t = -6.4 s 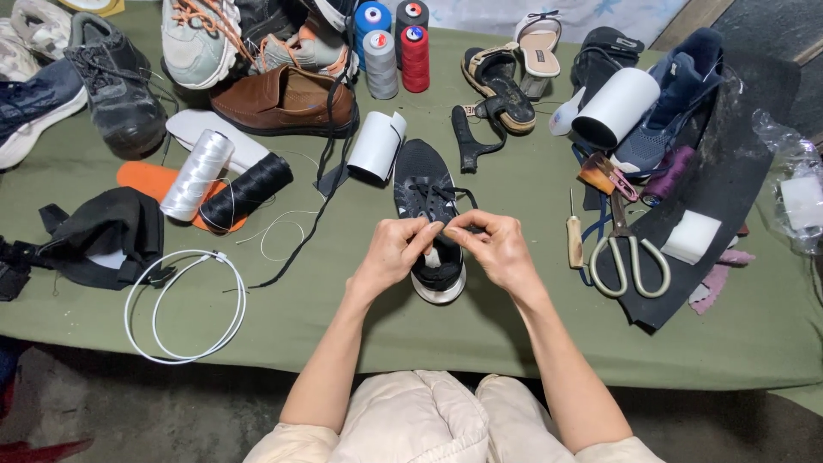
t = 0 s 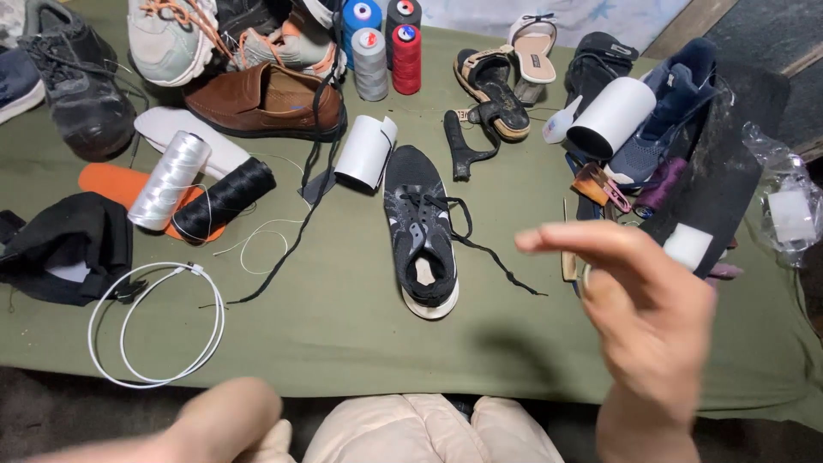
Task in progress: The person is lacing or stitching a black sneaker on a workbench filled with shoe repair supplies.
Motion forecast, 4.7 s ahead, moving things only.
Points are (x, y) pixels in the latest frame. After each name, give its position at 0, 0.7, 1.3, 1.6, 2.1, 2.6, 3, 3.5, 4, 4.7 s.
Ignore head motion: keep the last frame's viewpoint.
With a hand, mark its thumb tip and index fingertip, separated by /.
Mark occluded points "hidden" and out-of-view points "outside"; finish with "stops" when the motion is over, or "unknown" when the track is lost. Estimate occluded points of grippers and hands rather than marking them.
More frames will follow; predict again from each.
black shoelace: (465, 239) (465, 239) (465, 239) (471, 223) (496, 223) (509, 245) (488, 220) (443, 203) (422, 206) (415, 207)
left hand: (253, 181)/(208, 113) (410, 220)/(388, 201) (438, 260)/(400, 206) (434, 256)/(398, 208) (420, 245)/(400, 211) (418, 243)/(412, 218) (438, 242)/(409, 217) (397, 218)/(407, 211) (386, 221)/(403, 211) (389, 223)/(405, 212)
right hand: (568, 282)/(550, 241) (445, 231)/(443, 219) (465, 248)/(467, 229) (473, 241)/(475, 238) (536, 225)/(527, 208) (515, 226)/(498, 215) (470, 230)/(463, 226) (444, 220)/(436, 216) (424, 217)/(421, 217) (421, 218)/(421, 217)

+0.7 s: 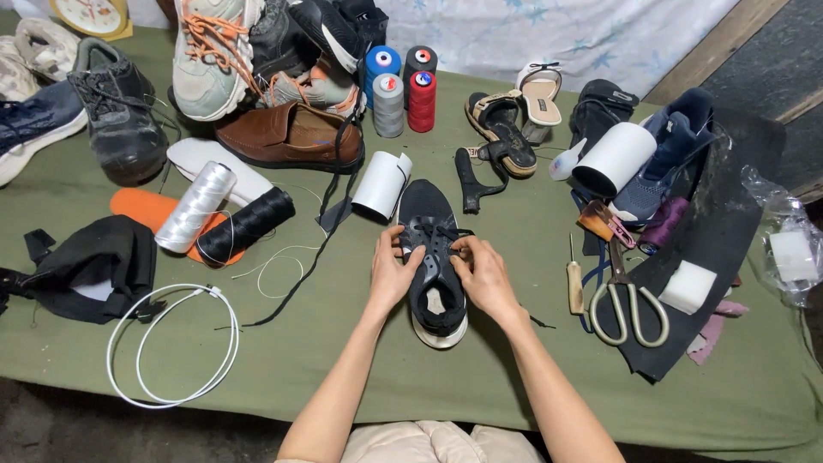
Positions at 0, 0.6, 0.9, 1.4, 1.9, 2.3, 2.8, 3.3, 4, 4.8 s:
black shoelace: (458, 237) (458, 237) (483, 257) (506, 257) (509, 270) (495, 255) (455, 239) (438, 240) stops
left hand: (422, 251)/(401, 232) (449, 290)/(413, 237) (444, 286)/(411, 239) (431, 275)/(412, 242) (429, 273)/(423, 249) (448, 272)/(421, 247) (409, 248)/(419, 242) (399, 251)/(415, 241) stops
right hand: (455, 262)/(454, 250) (474, 280)/(476, 261) (482, 273)/(484, 269) (544, 259)/(535, 243) (524, 260)/(507, 249) (480, 262)/(473, 258) (455, 251)/(447, 248) (435, 248)/(432, 248) (432, 249)/(432, 248) (430, 252)/(427, 250)

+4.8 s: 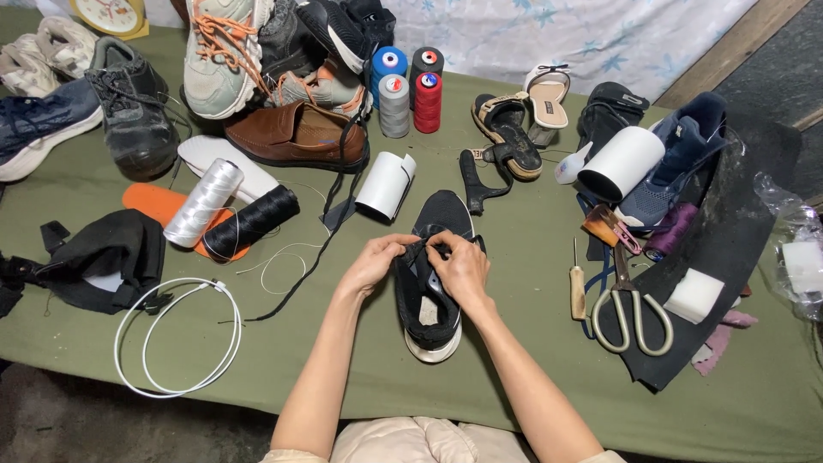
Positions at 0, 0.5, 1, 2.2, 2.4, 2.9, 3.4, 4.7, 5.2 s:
left hand: (403, 252)/(421, 237) (405, 252)/(422, 239) (403, 248)/(421, 238) (413, 248)/(416, 237) (413, 248)/(416, 237) (416, 248)/(423, 227) (434, 249)/(432, 242) (434, 241)/(432, 253) (435, 247)/(434, 247)
right hand: (432, 251)/(429, 248) (431, 249)/(429, 247) (432, 248)/(433, 242) (433, 245)/(431, 243) (431, 245)/(431, 244) (438, 242)/(437, 240) (440, 237)/(441, 235) (442, 235)/(442, 252) (440, 243)/(440, 248)

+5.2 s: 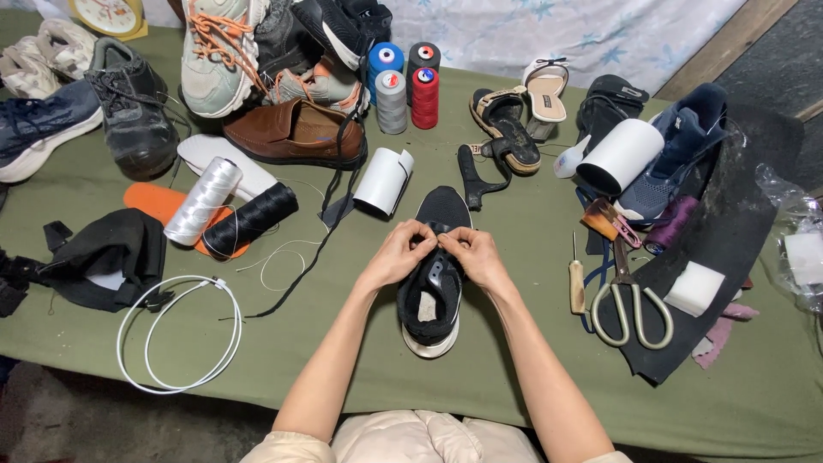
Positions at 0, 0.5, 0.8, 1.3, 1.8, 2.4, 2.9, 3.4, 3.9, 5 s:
black shoelace: (437, 234) (436, 236) (436, 235) (435, 236) (437, 237) (420, 234) (418, 231) (418, 230) (418, 231) (429, 235)
left hand: (434, 243)/(433, 243) (428, 244)/(432, 233) (432, 246)/(430, 241) (429, 237)/(431, 244) (438, 267)/(423, 235) (390, 252)/(406, 238) (389, 254)/(408, 233) (388, 255)/(399, 240) (388, 255)/(398, 240) (411, 262)/(419, 248)
right hand: (439, 239)/(439, 244) (441, 244)/(442, 240) (439, 247)/(438, 242) (440, 243)/(438, 242) (445, 245)/(444, 240) (422, 241)/(424, 241) (419, 238)/(421, 238) (421, 238)/(423, 239) (418, 239)/(423, 241) (430, 240)/(430, 238)

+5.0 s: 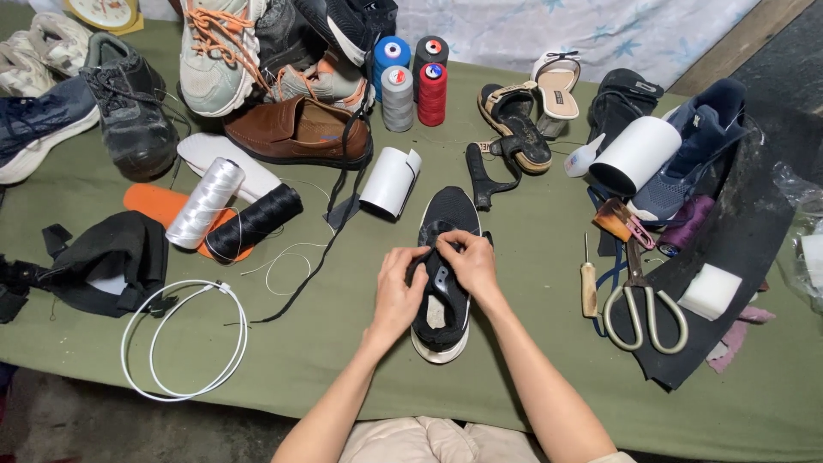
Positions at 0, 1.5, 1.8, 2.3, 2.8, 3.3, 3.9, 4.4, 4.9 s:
black shoelace: (437, 238) (454, 242) (460, 237) (445, 239) (438, 238) (432, 240) stops
left hand: (420, 268)/(428, 254) (454, 266)/(454, 255) (454, 247)/(453, 241) (435, 247)/(435, 250) (425, 244)/(424, 249) (422, 247)/(419, 248) (416, 251)/(419, 245) (419, 252)/(420, 253) (422, 248)/(415, 251)
right hand: (439, 243)/(439, 241) (467, 243)/(459, 242) (469, 242)/(463, 241) (449, 243)/(444, 244) (437, 246)/(433, 248) (435, 247)/(431, 246) stops

